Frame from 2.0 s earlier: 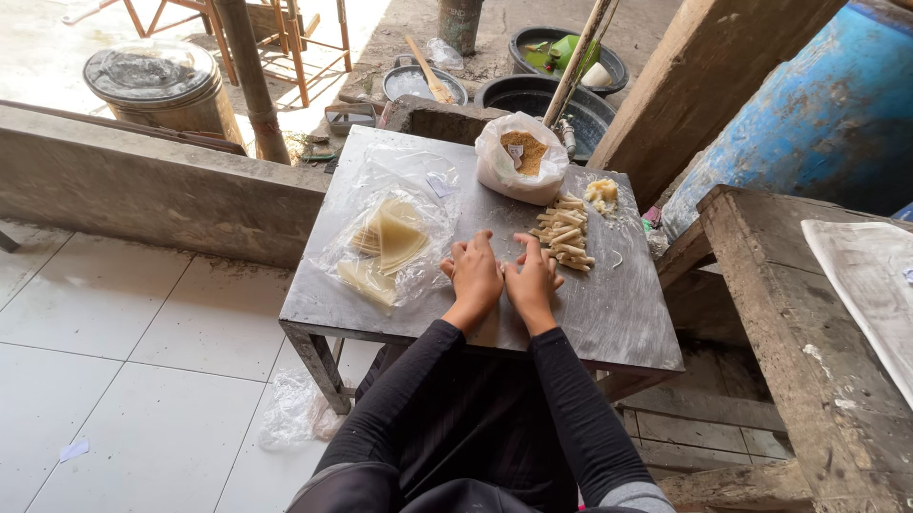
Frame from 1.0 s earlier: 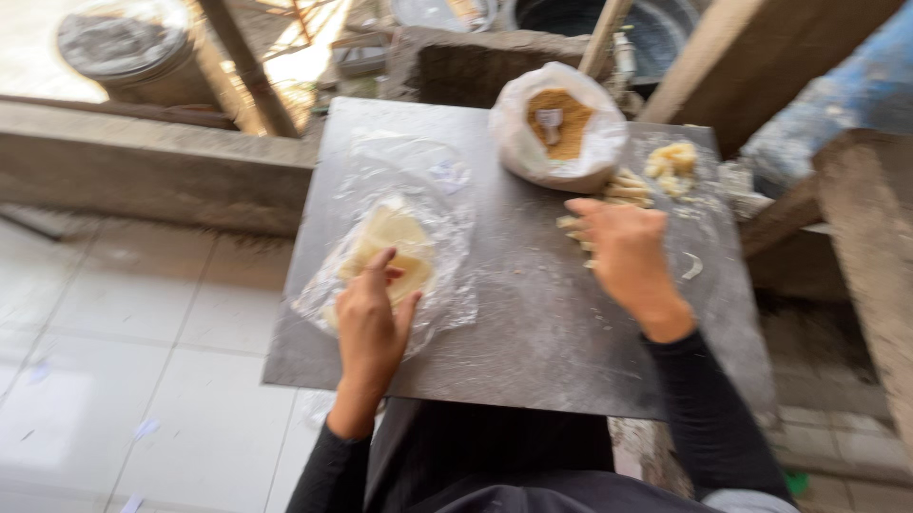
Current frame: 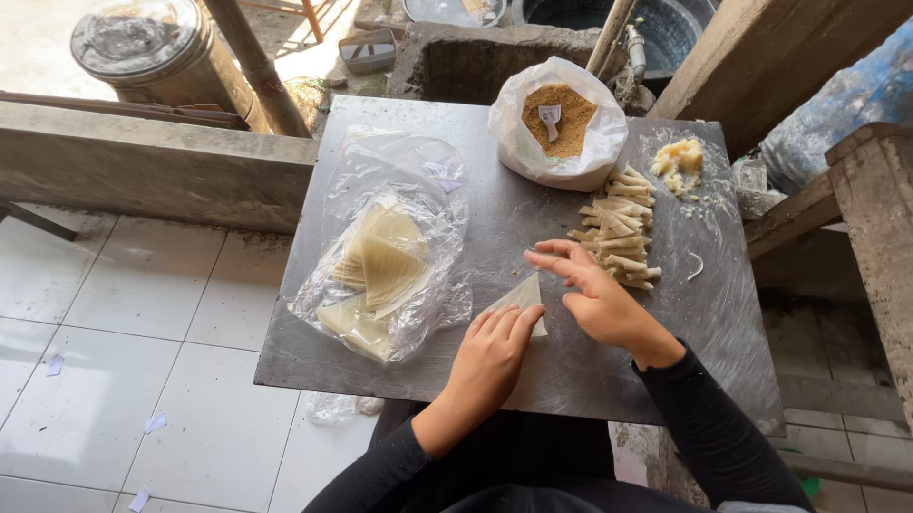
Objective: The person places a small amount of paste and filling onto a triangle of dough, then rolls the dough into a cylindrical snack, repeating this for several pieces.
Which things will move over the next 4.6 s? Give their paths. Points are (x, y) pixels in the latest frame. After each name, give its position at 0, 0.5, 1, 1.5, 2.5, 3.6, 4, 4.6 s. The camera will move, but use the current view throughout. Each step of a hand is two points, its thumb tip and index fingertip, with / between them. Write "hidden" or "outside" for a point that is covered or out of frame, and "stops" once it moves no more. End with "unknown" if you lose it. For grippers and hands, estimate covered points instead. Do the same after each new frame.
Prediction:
small white scoop: (551, 120) (551, 120) (551, 120) (551, 120) (551, 120) hidden hidden (584, 151)
left hand: (519, 338)/(537, 304) (530, 338)/(533, 310) (520, 339)/(528, 314) (519, 342)/(531, 315) (509, 343)/(510, 314) (505, 329)/(489, 289) (502, 325)/(485, 289) (498, 326)/(482, 290)
right hand: (574, 297)/(529, 258) (564, 293)/(515, 266) (537, 289)/(512, 252) (545, 292)/(520, 264) (570, 286)/(530, 273) (571, 86)/(565, 86) (567, 85)/(558, 83) (598, 156)/(594, 147)

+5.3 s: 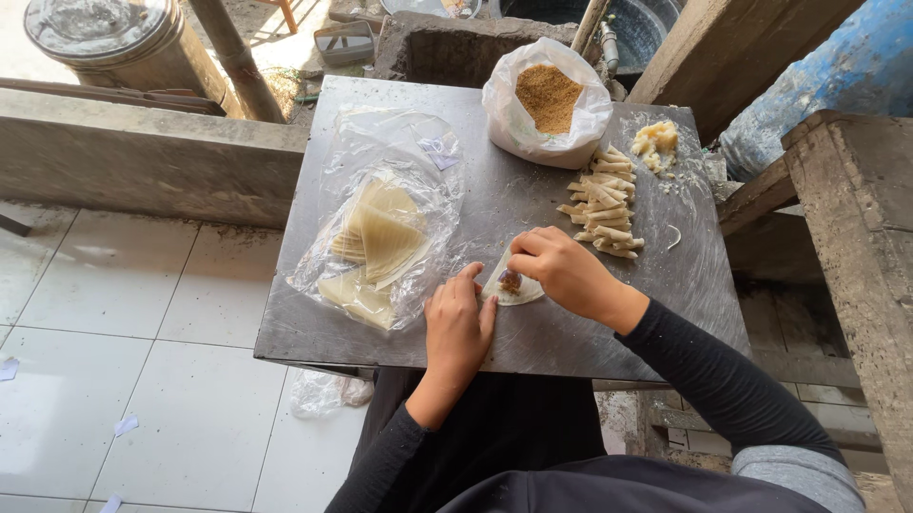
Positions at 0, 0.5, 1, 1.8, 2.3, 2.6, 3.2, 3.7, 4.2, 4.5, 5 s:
small white scoop: (511, 278) (518, 272) (549, 104) (548, 118) stops
left hand: (494, 299)/(478, 266) (490, 297)/(476, 264) (493, 298)/(474, 265) (498, 299)/(493, 259) (498, 290)/(496, 245) (506, 285)/(500, 242) (507, 295)/(514, 260) (510, 291)/(516, 265) (507, 273)/(515, 247) (515, 275)/(519, 249) (508, 273)/(513, 247)
right hand: (524, 270)/(514, 268) (535, 276)/(529, 268) (570, 86)/(567, 78) (518, 291)/(524, 274) (517, 291)/(519, 278) (520, 292)/(519, 276) (520, 301)/(515, 284) (517, 288)/(515, 280) (517, 280)/(522, 268) stops

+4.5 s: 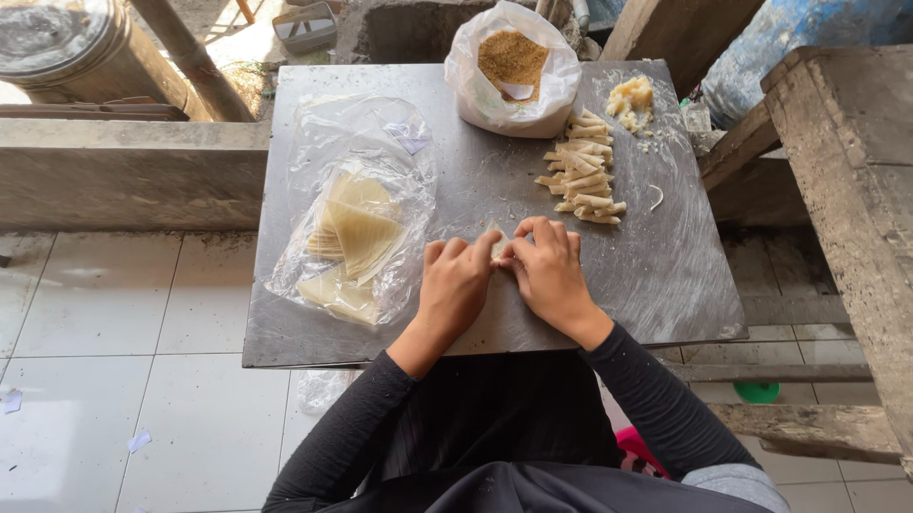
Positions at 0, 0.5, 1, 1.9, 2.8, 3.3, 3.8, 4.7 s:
triangular dough wrapper: (499, 252) (498, 254) (492, 251) (489, 250) (482, 224) (475, 217) stops
left hand: (496, 260)/(497, 233) (489, 258)/(491, 232) (487, 256)/(483, 229) (487, 254)/(478, 227) (472, 233)/(461, 192) (465, 225)/(450, 186) (472, 227)/(455, 186) (465, 224)/(444, 184)
right hand: (503, 264)/(506, 258) (502, 265)/(505, 259) (501, 261)/(503, 254) (495, 254)/(504, 248) (523, 224)/(492, 210) (529, 218)/(503, 216) (490, 226)/(483, 216) (488, 217)/(481, 207)

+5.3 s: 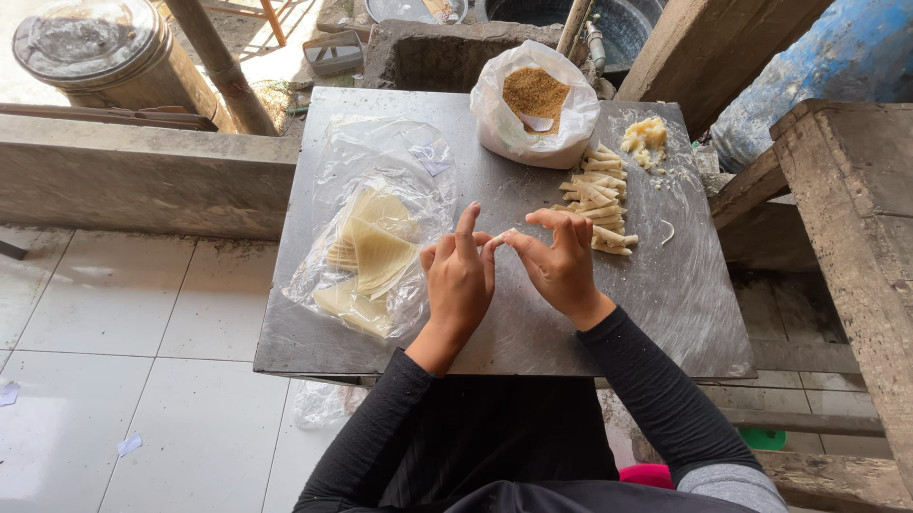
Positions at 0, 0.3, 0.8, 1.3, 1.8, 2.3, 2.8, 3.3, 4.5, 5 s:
triangular dough wrapper: (502, 237) (505, 236) (603, 223) (601, 224) (601, 224) hidden hidden hidden hidden hidden
triangular dough wrapper: hidden hidden (386, 247) (378, 247) (385, 247) (464, 275) (529, 294) (520, 287) stops
left hand: (490, 244)/(472, 206) (491, 243)/(473, 205) (402, 278)/(379, 244) (369, 249)/(322, 220) (370, 229)/(344, 202) (451, 239)/(437, 205) (531, 258)/(523, 224) (515, 250)/(513, 215) (491, 288)/(482, 258) (491, 291)/(481, 259)
right hand: (510, 242)/(506, 236) (512, 239)/(509, 215) (610, 230)/(616, 201) (632, 219)/(644, 194) (631, 217)/(641, 195) (578, 235)/(579, 207) (598, 218)/(596, 199) (643, 155)/(626, 146) (540, 255)/(510, 253) (538, 265)/(505, 253)

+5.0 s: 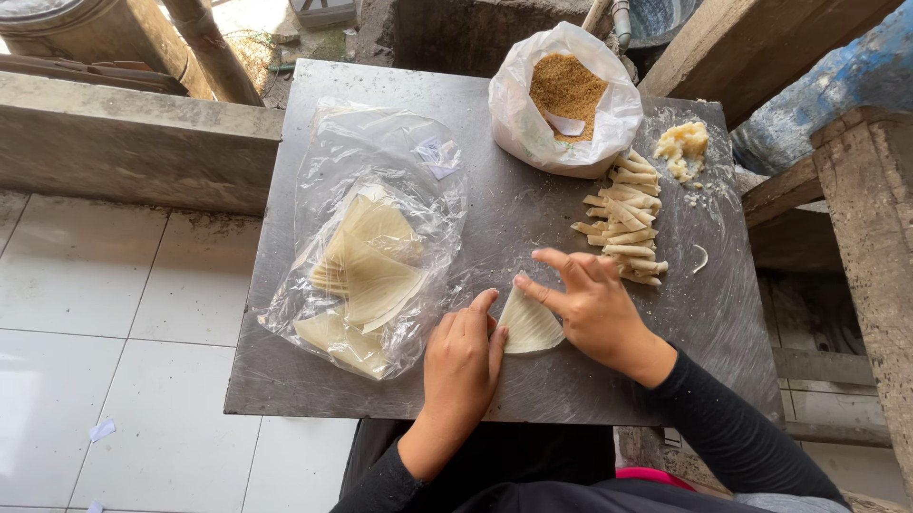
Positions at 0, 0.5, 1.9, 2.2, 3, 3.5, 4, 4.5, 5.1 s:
small white scoop: (566, 125) (566, 125) (546, 112) (573, 93) (561, 232) (553, 332) (583, 81) (561, 109) (561, 109)
triangular dough wrapper: (528, 321) (528, 321) (528, 321) (528, 321) (528, 321) (528, 321) (528, 321) (528, 321) (528, 285)
left hand: (503, 328)/(493, 290) (501, 333)/(489, 297) (505, 343)/(499, 307) (504, 345)/(496, 306) (505, 345)/(471, 294) (504, 352)/(476, 292) (534, 360)/(536, 317) (528, 344)/(532, 300) (523, 324)/(526, 288)
right hand: (559, 297)/(521, 280) (555, 284)/(538, 263) (561, 90)/(536, 67) (589, 85)/(588, 46) (542, 333)/(513, 306) (571, 334)/(540, 305) (595, 66)/(606, 29) (576, 318)/(594, 279) (556, 316)/(580, 284)

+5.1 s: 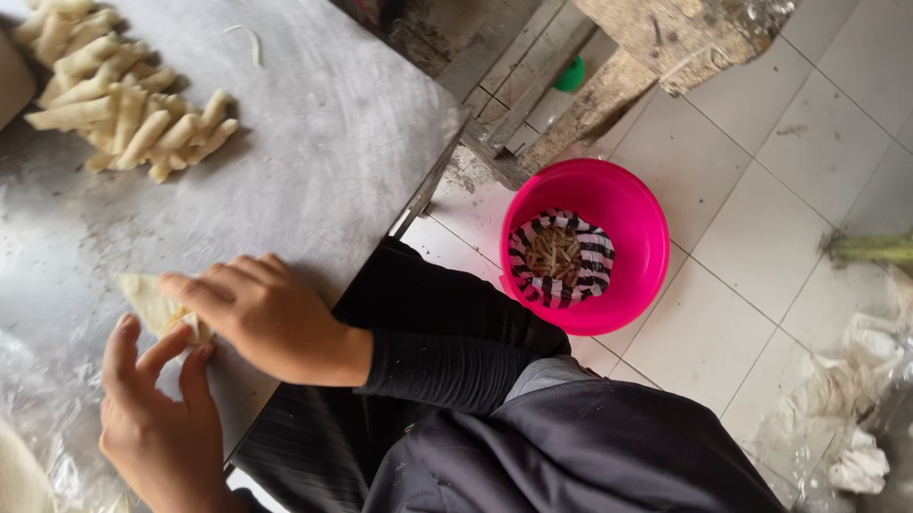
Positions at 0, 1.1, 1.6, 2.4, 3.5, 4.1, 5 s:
triangular dough wrapper: (164, 305) (211, 312) (180, 297) (195, 290) (201, 294) (184, 280) (115, 281)
left hand: (196, 344)/(130, 332) (208, 325)/(120, 321) (178, 330)/(120, 319) (182, 318)/(107, 312) (190, 317)/(141, 307) (116, 291)/(2, 284) (100, 312)/outside
right hand: (197, 314)/(163, 275) (198, 312)/(115, 279) (178, 318)/(109, 293) (192, 307)/(146, 269) (202, 310)/(139, 292) (103, 269)/(44, 217) (142, 271)/(83, 301)

